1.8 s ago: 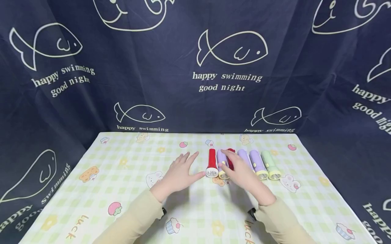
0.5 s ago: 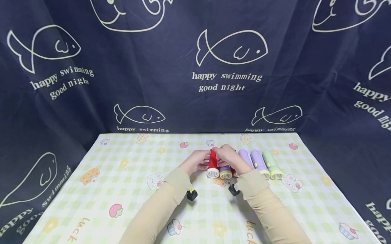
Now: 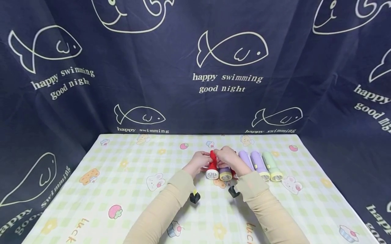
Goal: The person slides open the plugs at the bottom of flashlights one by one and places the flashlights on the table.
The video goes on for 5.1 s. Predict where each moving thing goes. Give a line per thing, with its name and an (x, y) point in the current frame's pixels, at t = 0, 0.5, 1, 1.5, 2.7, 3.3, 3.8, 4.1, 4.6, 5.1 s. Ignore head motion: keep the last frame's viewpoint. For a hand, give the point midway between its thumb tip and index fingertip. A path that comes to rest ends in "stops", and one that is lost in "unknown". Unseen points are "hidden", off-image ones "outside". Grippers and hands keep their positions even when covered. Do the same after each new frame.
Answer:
red flashlight with white rim: (213, 165) (210, 162) (208, 156) (207, 153) (208, 157) (207, 157) (207, 158) (206, 158) (205, 160) (206, 163)
left hand: (216, 159) (213, 157) (210, 150) (209, 147) (209, 150) (210, 151) (211, 151) (210, 151) (209, 153) (209, 156)
right hand: (220, 155) (218, 154) (217, 149) (218, 147) (215, 149) (214, 151) (214, 152) (214, 152) (213, 151) (211, 155)

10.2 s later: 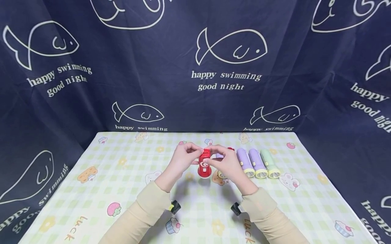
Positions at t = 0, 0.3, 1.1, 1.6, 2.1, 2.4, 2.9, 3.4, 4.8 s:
red flashlight with white rim: (205, 163) (205, 163) (204, 164) (204, 165) (201, 166) (200, 166) (200, 162) (198, 160) (183, 156)
left hand: (206, 151) (206, 152) (208, 152) (207, 154) (205, 154) (203, 152) (200, 150) (198, 158) (182, 154)
right hand: (209, 155) (208, 155) (208, 156) (206, 157) (205, 158) (203, 156) (204, 152) (202, 148) (193, 149)

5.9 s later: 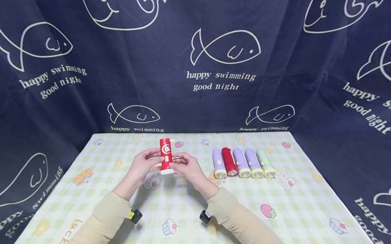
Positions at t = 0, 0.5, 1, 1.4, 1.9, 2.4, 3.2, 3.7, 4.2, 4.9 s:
red flashlight with white rim: (166, 156) (160, 159) (152, 158) (149, 157) (149, 159) (148, 161) stops
left hand: (165, 154) (158, 157) (150, 156) (147, 156) (147, 157) (147, 160) (146, 160) (145, 158) (149, 152) (162, 144)
right hand: (174, 160) (167, 163) (159, 161) (156, 161) (155, 165) (154, 167) (153, 169) (158, 166) (164, 157) (176, 148)

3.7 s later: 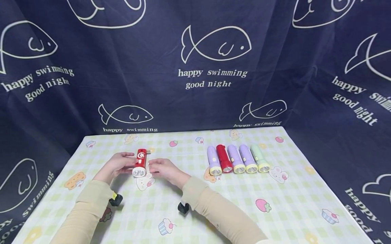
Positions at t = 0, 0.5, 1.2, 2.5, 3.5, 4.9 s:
left hand: (139, 158) (143, 152) (156, 144) (182, 144) (202, 153) (215, 157)
right hand: (152, 166) (158, 157) (170, 148) (199, 146) (213, 153) (217, 152)

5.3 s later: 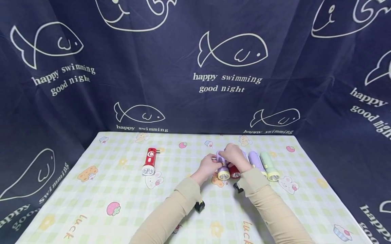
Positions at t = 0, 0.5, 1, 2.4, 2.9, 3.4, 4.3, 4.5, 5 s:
purple flashlight with yellow rim: (222, 165) (222, 165) (220, 162) (219, 153) (218, 152) (218, 152) (214, 151) stops
left hand: (224, 162) (223, 161) (222, 157) (220, 150) (220, 150) (217, 147) (216, 141) stops
right hand: (227, 156) (227, 155) (227, 149) (222, 143) (223, 143) (223, 141) (220, 142) stops

